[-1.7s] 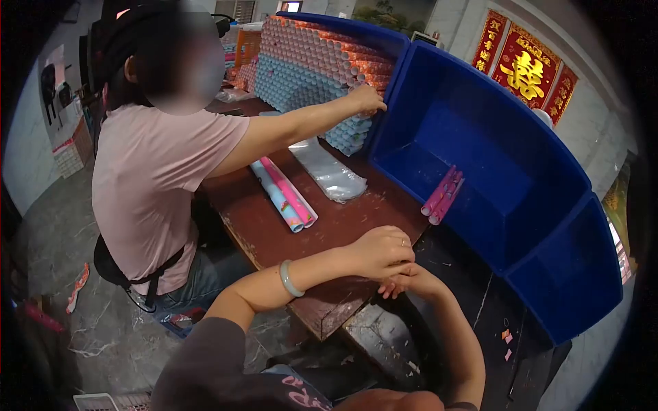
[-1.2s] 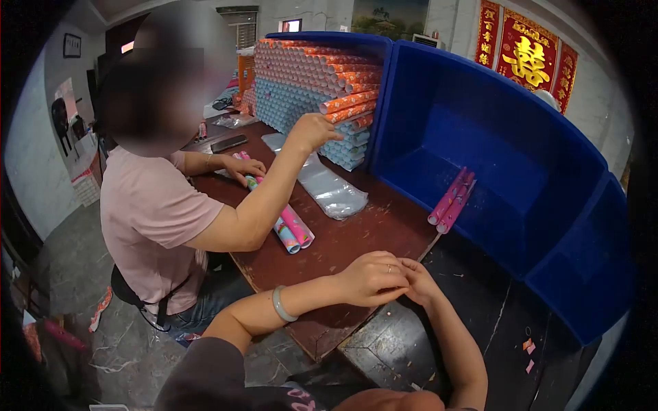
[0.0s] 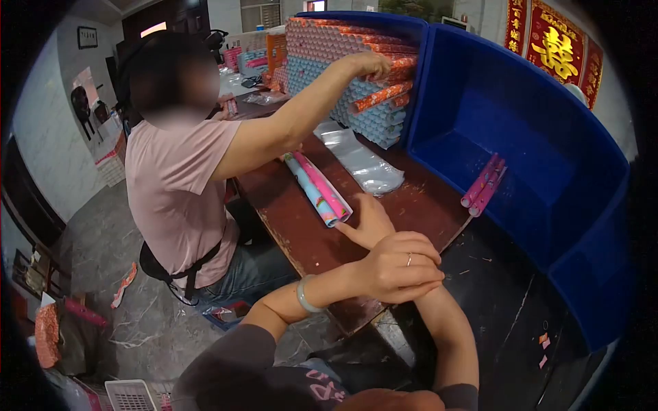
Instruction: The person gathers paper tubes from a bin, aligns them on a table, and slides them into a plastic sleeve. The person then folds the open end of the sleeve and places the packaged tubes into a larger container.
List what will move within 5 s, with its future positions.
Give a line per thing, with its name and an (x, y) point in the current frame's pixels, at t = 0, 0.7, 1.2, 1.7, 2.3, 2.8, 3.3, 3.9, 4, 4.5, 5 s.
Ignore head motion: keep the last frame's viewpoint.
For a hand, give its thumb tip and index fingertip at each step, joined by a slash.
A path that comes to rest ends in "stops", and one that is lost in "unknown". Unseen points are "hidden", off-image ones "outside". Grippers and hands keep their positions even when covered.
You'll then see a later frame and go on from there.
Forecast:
bundle of pink, blue and orange paper tubes: (314, 186) (309, 173) (305, 176) (304, 178) (308, 178) (333, 207) (346, 211) (388, 252) (395, 260) (401, 264) (405, 274)
left hand: (437, 280)/(438, 273) (362, 258)/(361, 253) (369, 291)/(369, 285) (363, 313)/(362, 308) (348, 312)/(348, 307) (362, 239)/(363, 213) (359, 264)/(380, 209) (397, 295)/(409, 255) (393, 293)/(405, 252) (381, 269)/(396, 231) (375, 266)/(390, 232)
right hand: (338, 224)/(356, 193) (308, 192)/(319, 175) (311, 186)/(321, 173) (297, 190)/(317, 174) (306, 195)/(320, 178) (363, 242)/(366, 208) (364, 253)/(378, 216) (411, 299)/(422, 263) (418, 306)/(430, 269) (426, 312)/(438, 276) (431, 316)/(441, 281)

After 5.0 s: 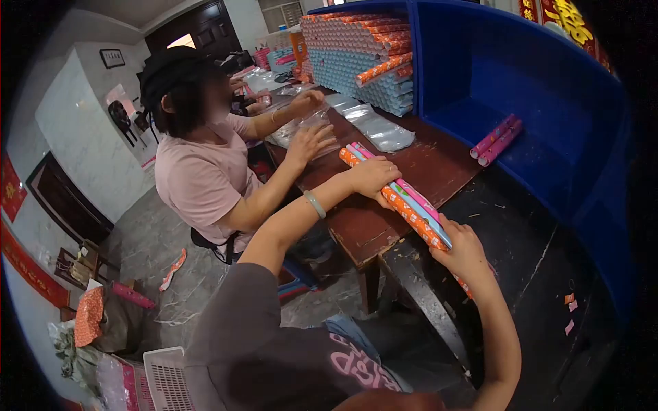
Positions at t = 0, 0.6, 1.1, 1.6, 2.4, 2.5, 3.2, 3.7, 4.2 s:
bundle of pink, blue and orange paper tubes: (406, 208) (399, 203) (396, 205) (396, 207) (390, 204) (391, 203) (408, 207) (460, 284) (468, 293)
clear plastic sleeve: (298, 123) (298, 123) (298, 123) (298, 123) (298, 123) (298, 123) (298, 123) (361, 181) (420, 214)
left hand: (387, 210)/(398, 178) (374, 207)/(385, 173) (374, 209)/(382, 177) (374, 210)/(381, 177) (369, 211)/(373, 178) (369, 210)/(373, 177) (386, 217)/(394, 178) (448, 302)/(466, 257) (435, 271)/(460, 252)
right hand: (436, 250)/(443, 215) (429, 251)/(436, 214) (425, 254)/(432, 215) (425, 254)/(431, 216) (422, 252)/(428, 215) (421, 251)/(427, 214) (444, 261)/(450, 210) (487, 350)/(502, 306) (492, 358)/(516, 317)

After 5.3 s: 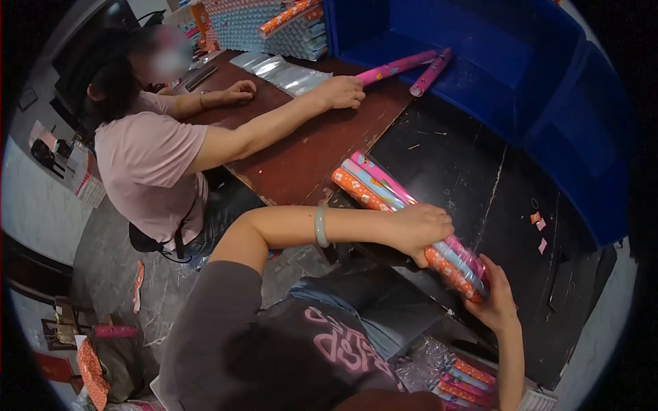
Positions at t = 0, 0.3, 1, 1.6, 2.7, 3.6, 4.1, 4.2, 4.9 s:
bundle of pink, blue and orange paper tubes: (422, 230) (423, 232) (442, 231) (446, 242) (432, 230) stops
clear plastic sleeve: (422, 230) (466, 241) (510, 262) (495, 263) (441, 230) (444, 231) (440, 231) (439, 230) (434, 229)
left hand: (422, 262)/(441, 236) (423, 260)/(446, 236) (418, 242)/(447, 211) (423, 252)/(454, 219) (431, 265)/(456, 218) stops
right hand: (469, 301)/(481, 257) (469, 293)/(481, 269) (533, 318)/(537, 309) (537, 330)/(533, 328) (517, 291)/(512, 302) (508, 303)/(506, 310) (501, 312)/(511, 298) (502, 312)/(511, 299) (517, 294)/(516, 294)

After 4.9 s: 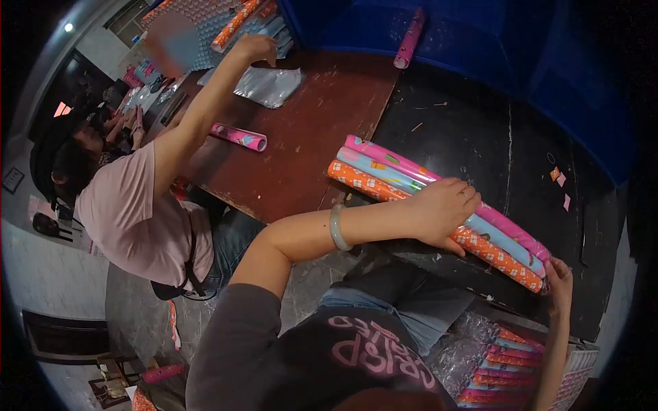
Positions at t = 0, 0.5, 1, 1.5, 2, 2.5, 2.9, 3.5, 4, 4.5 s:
bundle of pink, blue and orange paper tubes: (452, 214) (470, 221) (509, 284) (513, 313) (516, 362) (485, 400) outside outside outside outside
clear plastic sleeve: (459, 218) (460, 226) (490, 278) (483, 290) (468, 317) (464, 365) outside outside outside outside
left hand: (458, 252)/(474, 195) (455, 251)/(475, 198) (435, 274)/(477, 230) (430, 276)/(476, 233) (415, 340)/(432, 320) (436, 402)/(451, 392) outside outside (431, 387)/(434, 385) (412, 372)/(427, 367)
right hand: (550, 258)/(549, 257) (556, 278)/(548, 275) (547, 347)/(558, 332) (500, 339)/(504, 350) (451, 387)/(447, 385) outside outside outside outside (428, 376)/(431, 371)

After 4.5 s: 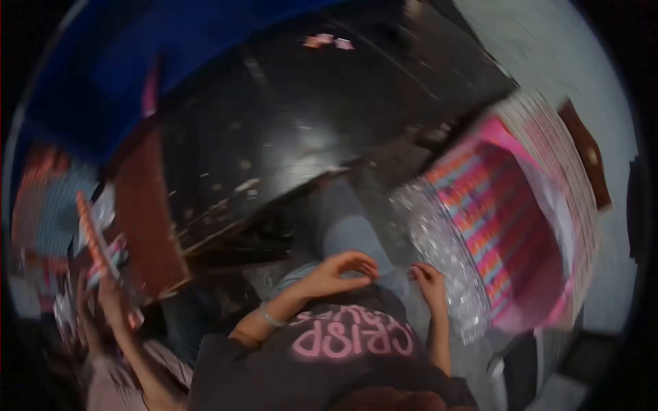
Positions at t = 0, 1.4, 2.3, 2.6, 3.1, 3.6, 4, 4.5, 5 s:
bundle of pink, blue and orange paper tubes: hidden (99, 278) (98, 283) (99, 282) (98, 277) (101, 272) (107, 258) (137, 247) (155, 226)
left hand: (366, 284)/(374, 267) (210, 298)/(200, 294) (185, 298)/(176, 297) (182, 299)/(174, 298) (176, 310)/(169, 311) (186, 325)/(180, 326) (192, 318)/(185, 319) (173, 244)/(137, 208) (173, 237)/(146, 218)
right hand: (414, 270)/(412, 265) (111, 267)/(96, 248) (115, 264)/(103, 261) (114, 264)/(104, 261) (108, 293)/(96, 259) (108, 276)/(100, 264) (124, 255)/(111, 238) (182, 227)/(156, 203) (191, 215)/(165, 194)

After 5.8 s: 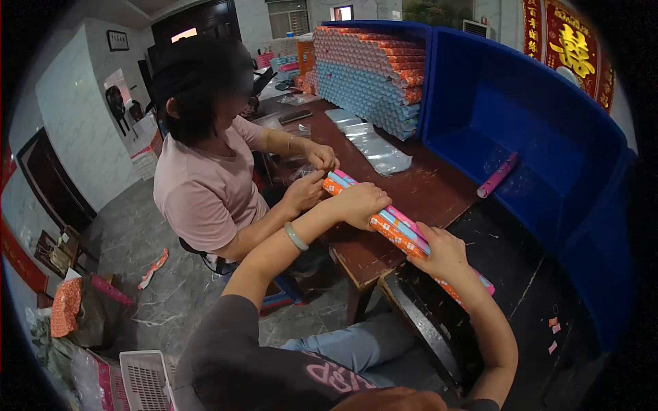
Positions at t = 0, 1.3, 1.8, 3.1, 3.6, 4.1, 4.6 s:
bundle of pink, blue and orange paper tubes: (403, 231) (396, 227) (390, 223) (444, 291) (458, 319) (472, 323) (472, 330)
clear plastic sleeve: (300, 159) (300, 159) (300, 159) (395, 200) (448, 236) (478, 260) (492, 288)
left hand: (376, 227)/(386, 206) (371, 216)/(379, 203) (366, 215)/(373, 203) (420, 288)/(436, 261) (400, 294)/(440, 252) (433, 313)/(462, 288) (432, 310)/(466, 276)
right hand: (412, 259)/(420, 223) (408, 252)/(414, 217) (404, 251)/(411, 216) (455, 322)/(468, 285) (464, 353)/(481, 316) (474, 357)/(491, 322) (515, 376)/(541, 345)

